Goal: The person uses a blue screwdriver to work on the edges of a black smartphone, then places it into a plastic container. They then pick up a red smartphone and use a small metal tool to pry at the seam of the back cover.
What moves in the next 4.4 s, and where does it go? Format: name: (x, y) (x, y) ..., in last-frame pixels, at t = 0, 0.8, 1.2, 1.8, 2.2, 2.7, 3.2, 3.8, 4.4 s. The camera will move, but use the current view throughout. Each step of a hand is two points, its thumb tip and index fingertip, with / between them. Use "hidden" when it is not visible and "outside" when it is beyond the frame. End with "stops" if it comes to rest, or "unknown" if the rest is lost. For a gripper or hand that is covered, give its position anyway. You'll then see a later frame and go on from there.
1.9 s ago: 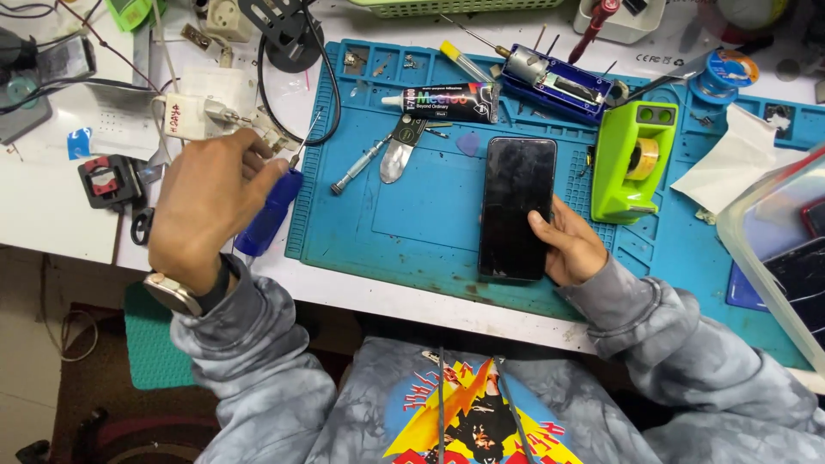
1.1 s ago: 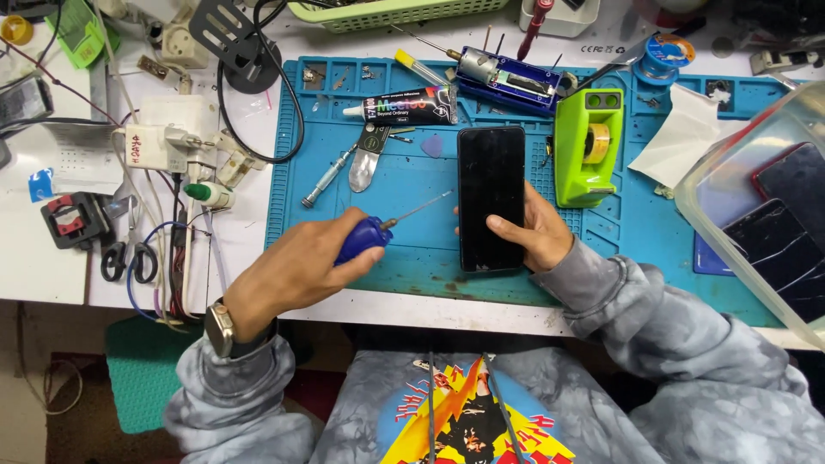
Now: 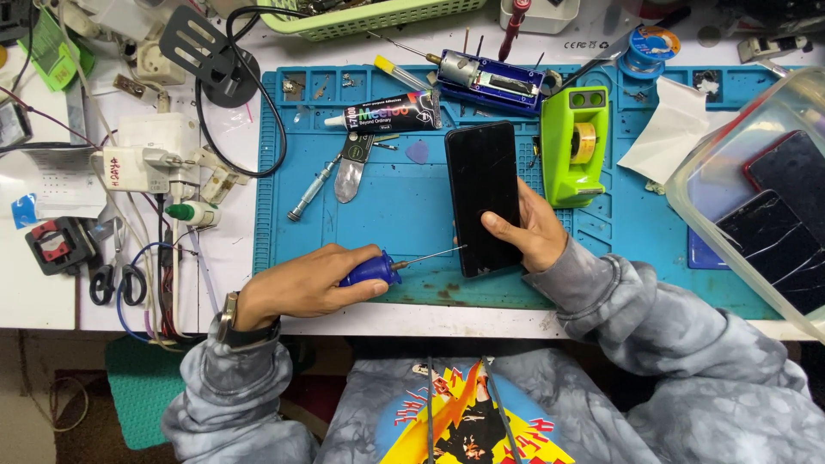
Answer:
black smartphone: (486, 200) (482, 202) (482, 204) (481, 206) (482, 206) (480, 208) (479, 210) stops
blue-handled screwdriver tool: (376, 271) (374, 269) (372, 265) (371, 258) (371, 257) (368, 252) (365, 247) (364, 249) (358, 241)
left hand: (382, 285)/(377, 282) (379, 283)/(378, 279) (377, 279)/(377, 276) (380, 271)/(370, 273) (384, 271)/(369, 272) (380, 264)/(366, 268) (376, 259)/(364, 263) (376, 261)/(365, 267) (370, 252)/(357, 260)
right hand: (486, 212)/(487, 172) (485, 215)/(482, 176) (482, 216)/(480, 176) (481, 217)/(480, 174) (481, 217)/(478, 175) (480, 222)/(477, 178) (476, 226)/(473, 180) stops

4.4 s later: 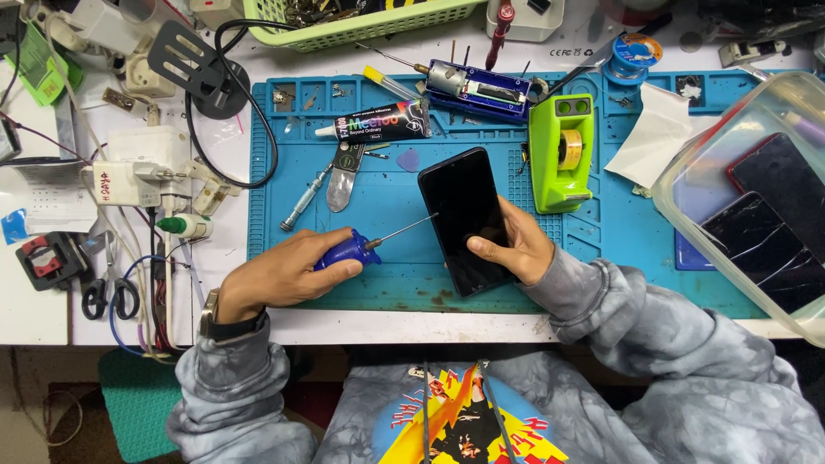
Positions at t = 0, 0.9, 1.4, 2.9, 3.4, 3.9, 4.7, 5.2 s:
black smartphone: (467, 222) (464, 225) (464, 228) (460, 232) (455, 233) (454, 234) (454, 232) (455, 219)
blue-handled screwdriver tool: (351, 251) (340, 243) (336, 241) (331, 233) (389, 247) (389, 239) (396, 246) (403, 244)
left hand: (362, 262)/(351, 269) (353, 252)/(339, 262) (348, 250)/(336, 261) (340, 246)/(329, 262) (398, 265)/(386, 253) (398, 257)/(387, 244) (404, 264)/(393, 255) (411, 262)/(399, 253)
right hand: (468, 237)/(464, 186) (466, 241)/(459, 190) (466, 245)/(459, 193) (460, 249)/(453, 202) (457, 251)/(451, 225) (458, 253)/(453, 233) (457, 251)/(451, 228) (457, 256)/(453, 201)

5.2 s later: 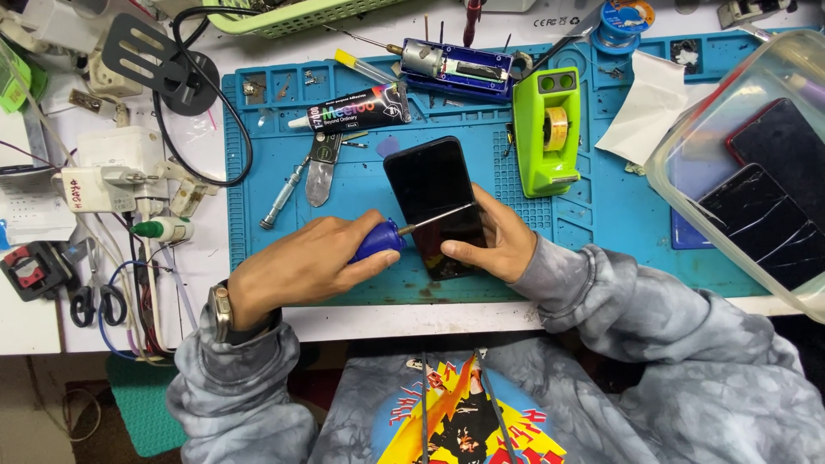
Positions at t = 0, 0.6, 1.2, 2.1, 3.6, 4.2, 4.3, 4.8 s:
black smartphone: (437, 209) (440, 188) (445, 174) (438, 181) stops
blue-handled screwdriver tool: (382, 238) (380, 207) (389, 203) (381, 195) (382, 201) stops
left hand: (390, 257)/(380, 247) (391, 226)/(379, 215) (392, 221)/(382, 215) (391, 219)/(375, 209) (389, 217)/(384, 209) stops
right hand: (440, 247)/(434, 190) (465, 235)/(433, 147) (512, 175)/(454, 132) (506, 168)/(438, 144) stops

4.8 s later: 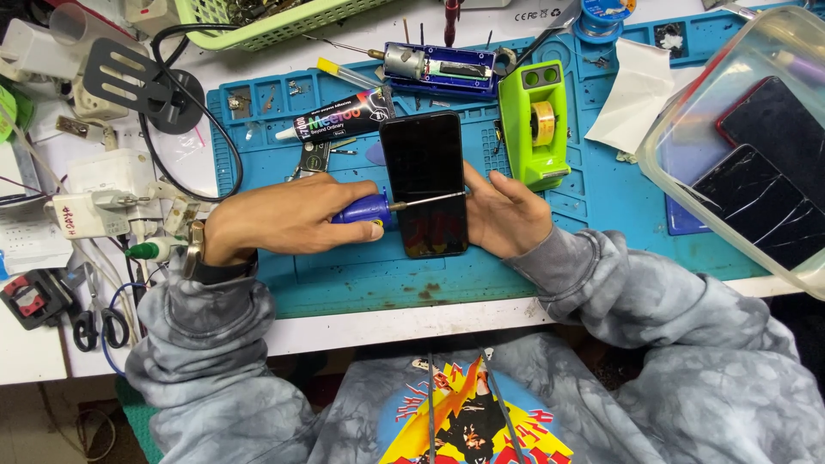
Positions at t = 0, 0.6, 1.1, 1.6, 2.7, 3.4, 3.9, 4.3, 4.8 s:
blue-handled screwdriver tool: (370, 210) (374, 216) (377, 221) (372, 215) (372, 211) (368, 208) (355, 193) (354, 188) (350, 185)
left hand: (379, 229)/(379, 215) (379, 237)/(378, 225) (380, 241)/(375, 233) (377, 235)/(374, 224) (378, 231)/(376, 218) (376, 227)/(380, 209) (361, 214)/(365, 198) (362, 212)/(362, 199) (359, 206)/(358, 194)
right hand: (496, 173)/(428, 143) (500, 171)/(432, 145) (499, 170)/(435, 142) (498, 174)/(431, 143) (495, 173)/(431, 144) (496, 177)/(430, 152) (492, 181)/(427, 156) (486, 194)/(423, 158) (483, 204)/(422, 161)

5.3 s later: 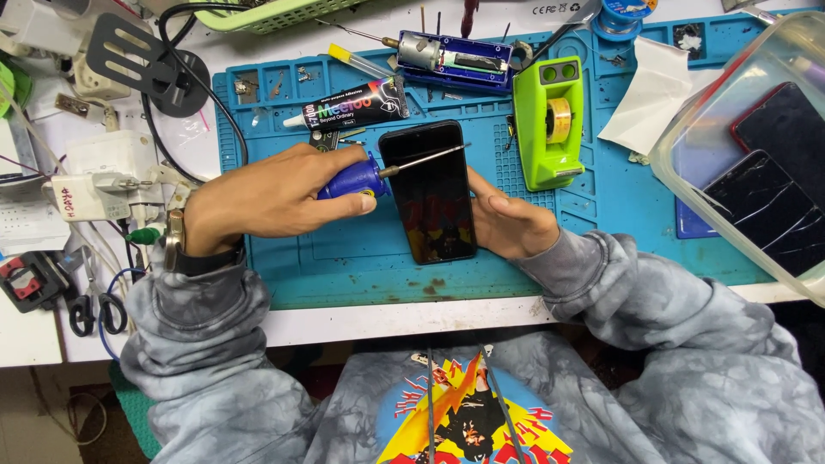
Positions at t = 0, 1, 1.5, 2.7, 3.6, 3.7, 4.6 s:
blue-handled screwdriver tool: (360, 179) (351, 171) (363, 192) (355, 178) (346, 170) (345, 170) (351, 191)
left hand: (367, 202)/(367, 188) (362, 195)/(357, 181) (369, 215)/(367, 201) (363, 201)/(358, 189) (356, 194)/(350, 182) (356, 193)/(351, 181) (360, 215)/(354, 203)
right hand: (497, 203)/(434, 156) (489, 212)/(432, 160) (490, 208)/(431, 160) (488, 209)/(431, 159) (491, 207)/(433, 157) (491, 206)/(434, 157) (443, 219)/(430, 166)

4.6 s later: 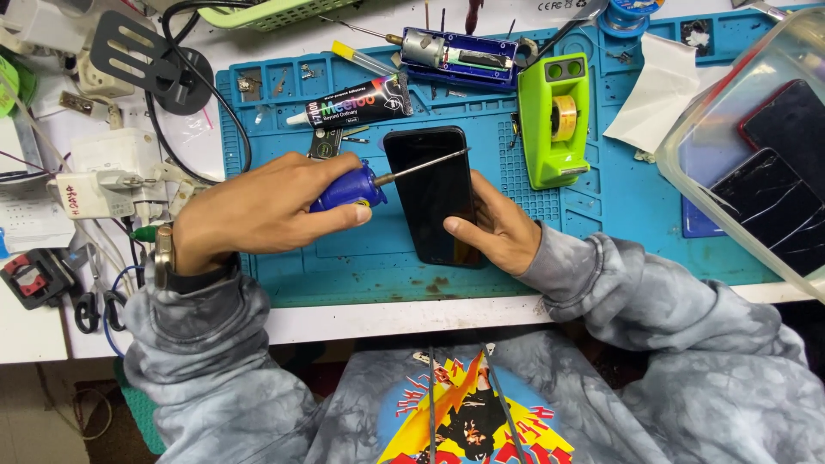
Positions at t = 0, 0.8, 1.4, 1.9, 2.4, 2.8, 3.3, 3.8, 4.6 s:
black smartphone: (436, 197) (446, 175) (458, 160) (457, 163) (453, 166) (451, 167) (449, 169) (449, 169) (444, 177)
blue-handled screwdriver tool: (355, 188) (387, 215) (397, 233) (396, 234) (394, 231) (393, 229) (393, 228) (394, 229) (389, 222)
left hand: (364, 212)/(357, 200) (394, 237)/(393, 221) (397, 254)/(396, 234) (394, 254)/(401, 228) (393, 251)/(399, 226) (394, 249)/(399, 228) (393, 248)/(401, 225) (392, 250)/(400, 226) (388, 244)/(396, 219)
right hand: (446, 216)/(434, 163) (515, 167)/(449, 139) (525, 168)/(472, 124) (523, 172)/(469, 126) (520, 174)/(466, 130) (518, 178)/(463, 133) (514, 186)/(465, 140) (515, 182)/(460, 137) (510, 188)/(455, 144)

